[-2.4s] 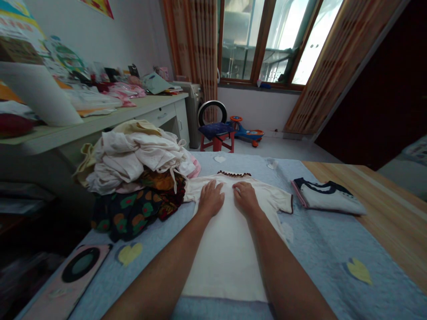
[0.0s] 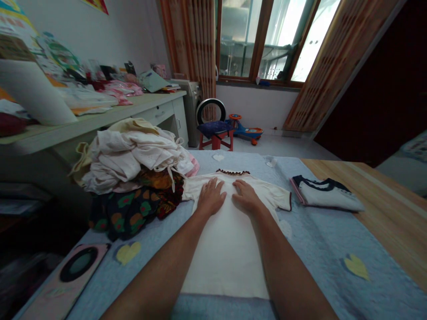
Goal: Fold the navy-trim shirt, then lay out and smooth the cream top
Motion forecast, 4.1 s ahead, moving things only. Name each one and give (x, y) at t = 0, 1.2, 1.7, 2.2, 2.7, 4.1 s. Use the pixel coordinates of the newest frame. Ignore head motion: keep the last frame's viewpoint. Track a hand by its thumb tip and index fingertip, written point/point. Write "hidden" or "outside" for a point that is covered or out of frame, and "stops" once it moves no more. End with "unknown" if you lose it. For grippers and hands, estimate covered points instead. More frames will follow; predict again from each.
left hand: (225, 193)/(223, 182) (228, 193)/(222, 181) (227, 184)/(221, 178) (226, 184)/(220, 176) (225, 185)/(220, 176) (231, 188)/(227, 179)

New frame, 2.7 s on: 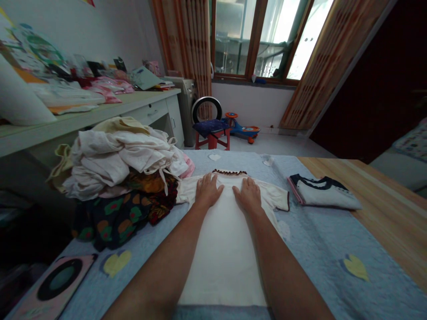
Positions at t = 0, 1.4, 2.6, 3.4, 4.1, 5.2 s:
left hand: (222, 186)/(216, 176) (227, 189)/(223, 179) stops
right hand: (235, 187)/(244, 179) (233, 188)/(236, 179) (228, 190)/(227, 184) (232, 188)/(237, 178) (239, 186)/(241, 179) (233, 188)/(229, 182)

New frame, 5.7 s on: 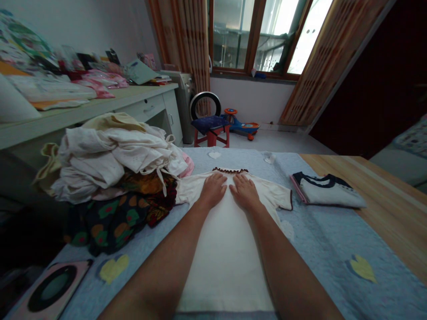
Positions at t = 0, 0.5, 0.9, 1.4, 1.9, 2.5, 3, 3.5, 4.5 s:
right hand: (231, 186)/(233, 177) (233, 185)/(236, 176) (235, 184)/(240, 174) (238, 184)/(244, 174) (240, 185)/(246, 176) (244, 184)/(250, 177) (243, 186)/(249, 178) (244, 185)/(251, 177) (251, 185)/(255, 178)

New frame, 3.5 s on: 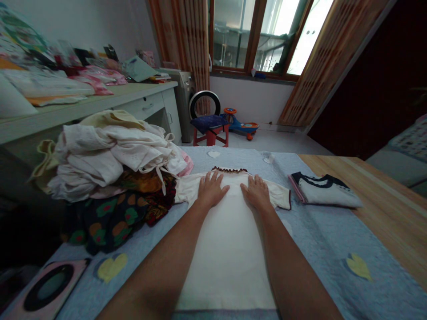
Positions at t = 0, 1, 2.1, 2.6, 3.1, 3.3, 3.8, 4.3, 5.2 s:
right hand: (243, 185)/(250, 177) (250, 185)/(254, 178) (252, 186)/(260, 180) (253, 187)/(264, 179) (257, 188)/(268, 181) (257, 189)/(268, 181) (257, 189)/(266, 181) (258, 189)/(268, 181) (252, 188)/(259, 177)

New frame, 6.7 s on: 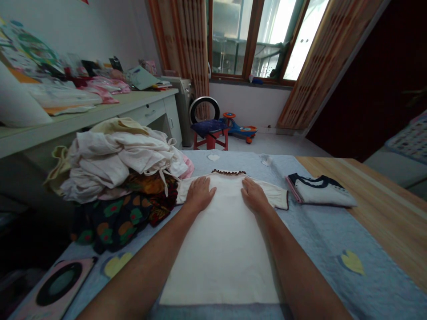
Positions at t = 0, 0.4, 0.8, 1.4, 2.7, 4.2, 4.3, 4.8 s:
left hand: (214, 188)/(211, 180) (216, 187)/(215, 178) (217, 184)/(217, 174) (216, 189)/(213, 178) (198, 186)/(200, 178) (210, 188)/(212, 180) (212, 189)/(213, 180) (211, 188)/(209, 178)
right hand: (243, 189)/(242, 182) (238, 188)/(236, 183) (230, 190)/(226, 187) (220, 197)/(221, 185) (220, 197)/(221, 184) (220, 197)/(221, 184) (220, 196)/(221, 184) (224, 194)/(221, 184)

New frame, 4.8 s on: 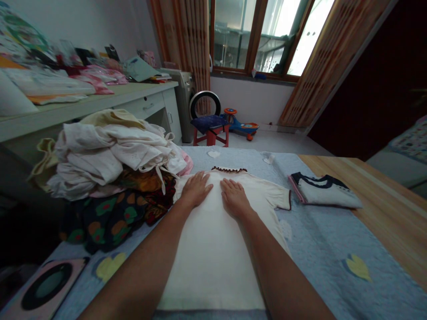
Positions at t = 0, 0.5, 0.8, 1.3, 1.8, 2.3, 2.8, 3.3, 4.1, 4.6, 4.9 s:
left hand: (211, 185)/(208, 176) (215, 189)/(217, 181) (218, 192)/(217, 180) stops
right hand: (223, 192)/(221, 182) (228, 188)/(223, 183) (229, 189)/(231, 180) (229, 187)/(238, 177) (232, 184)/(238, 175) (235, 182)/(242, 173) (238, 183)/(246, 176) (239, 184)/(243, 174) (241, 183)/(243, 175) (228, 187)/(235, 178) (233, 184)/(234, 176)

